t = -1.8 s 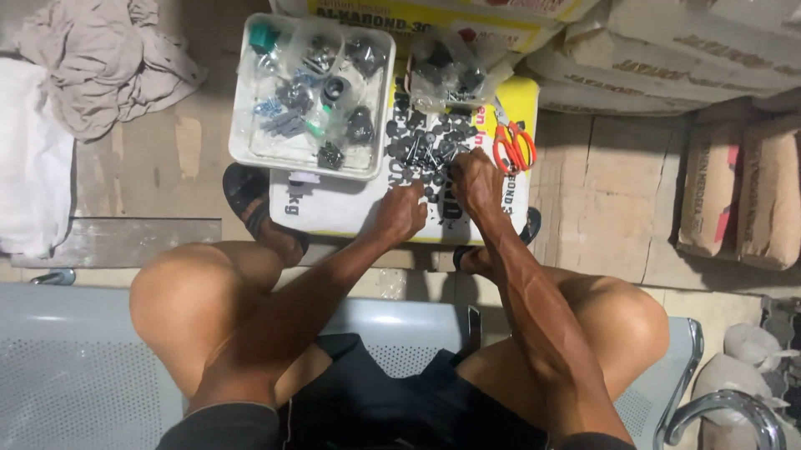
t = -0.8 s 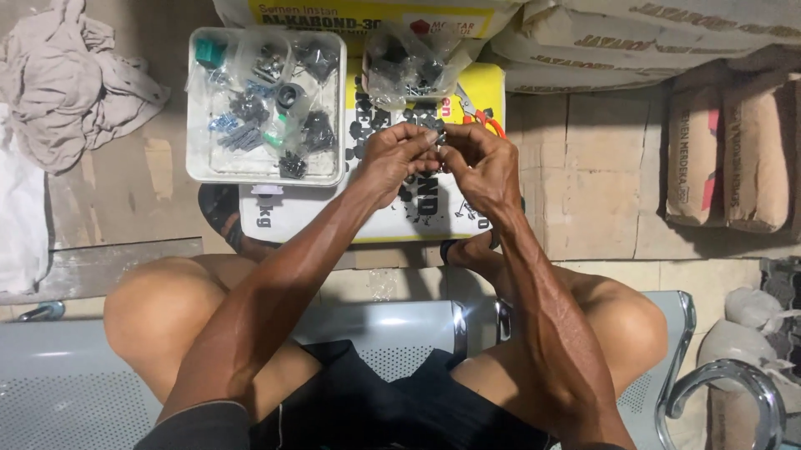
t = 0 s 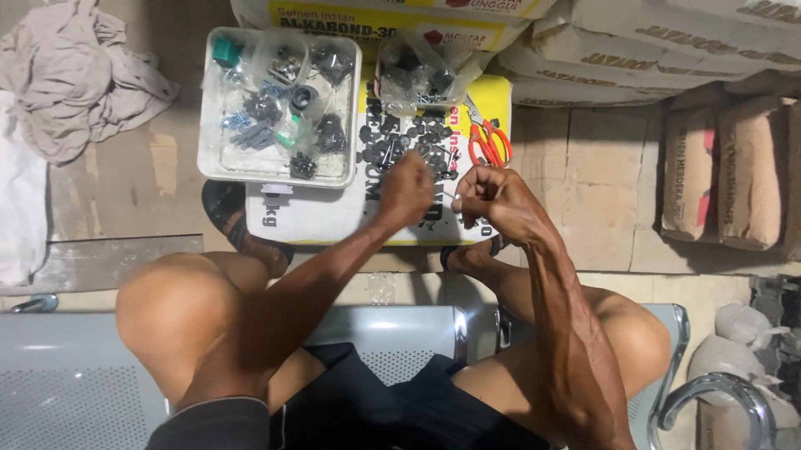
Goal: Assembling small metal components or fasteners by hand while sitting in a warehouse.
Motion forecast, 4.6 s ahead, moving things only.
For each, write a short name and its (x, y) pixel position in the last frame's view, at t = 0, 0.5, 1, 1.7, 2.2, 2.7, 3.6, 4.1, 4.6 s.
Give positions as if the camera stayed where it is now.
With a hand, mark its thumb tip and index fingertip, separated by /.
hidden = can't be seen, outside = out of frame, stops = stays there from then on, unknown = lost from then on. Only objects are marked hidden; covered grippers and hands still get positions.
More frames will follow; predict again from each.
small silver screw with washer: hidden hidden hidden (447, 158) (452, 145) (474, 133) hidden hidden hidden
left hand: (428, 175)/(427, 176) (403, 196)/(404, 197) (418, 199)/(419, 198) (440, 154)/(442, 155) (448, 134)/(452, 138) (465, 138)/(468, 131) (414, 189)/(415, 183) (411, 185)/(413, 185) (441, 158)/(442, 158)
right hand: (456, 207)/(457, 198) (465, 198)/(459, 191) (456, 172)/(449, 174) (455, 154)/(453, 148) (457, 150)/(456, 146) (476, 134)/(475, 119) (473, 184)/(474, 181) (458, 154)/(455, 144) (456, 166)/(450, 154)

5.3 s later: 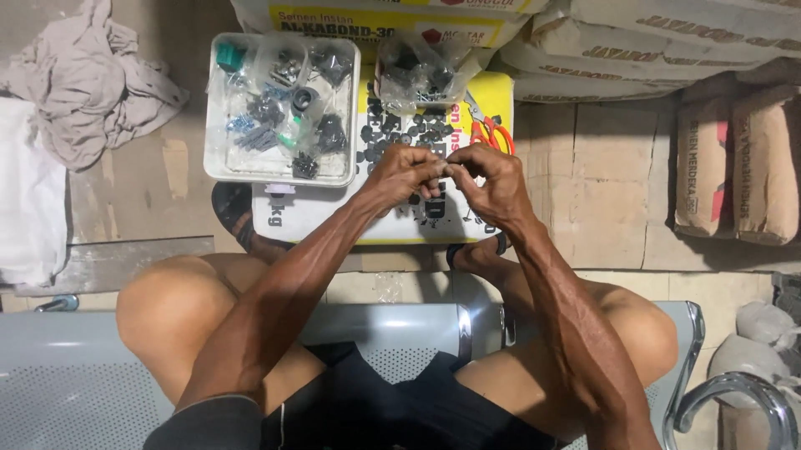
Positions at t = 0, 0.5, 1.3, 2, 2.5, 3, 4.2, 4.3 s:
small silver screw with washer: hidden hidden hidden hidden (407, 176) (438, 148) (455, 167) (450, 164)
left hand: (444, 169)/(443, 176) (455, 150)/(453, 149) (421, 197)/(421, 197) (408, 196)/(408, 197) (413, 178)/(419, 177) (431, 150)/(432, 154) (446, 165)/(449, 160) (446, 167)/(451, 161)
right hand: (449, 166)/(447, 161) (455, 160)/(461, 149) (459, 193)/(466, 186) (421, 163)/(421, 163) (438, 159)/(438, 162) (443, 148)/(440, 151) (453, 176)/(460, 168) (452, 167)/(459, 163)

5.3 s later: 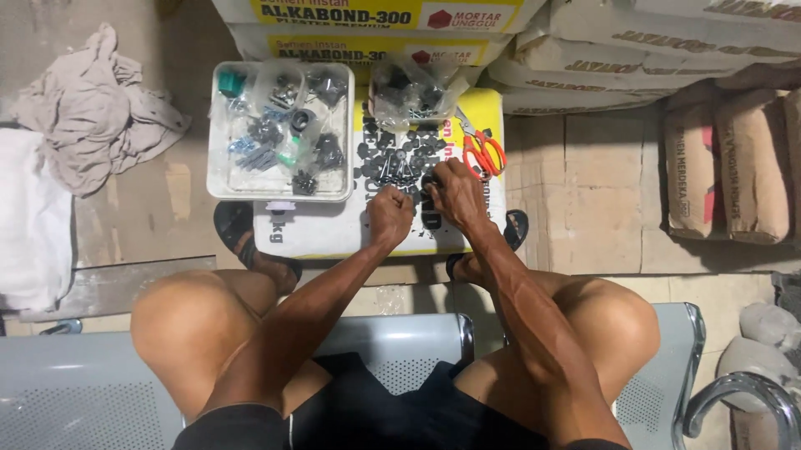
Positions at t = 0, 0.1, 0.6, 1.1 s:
small silver screw with washer: hidden hidden (423, 174) (453, 161)
left hand: (405, 197)/(403, 205) (404, 197)/(402, 204) (412, 170)/(414, 171) (445, 162)/(451, 155)
right hand: (430, 187)/(438, 180) (420, 185)/(417, 175) (439, 170)/(437, 158) (459, 165)/(457, 148)

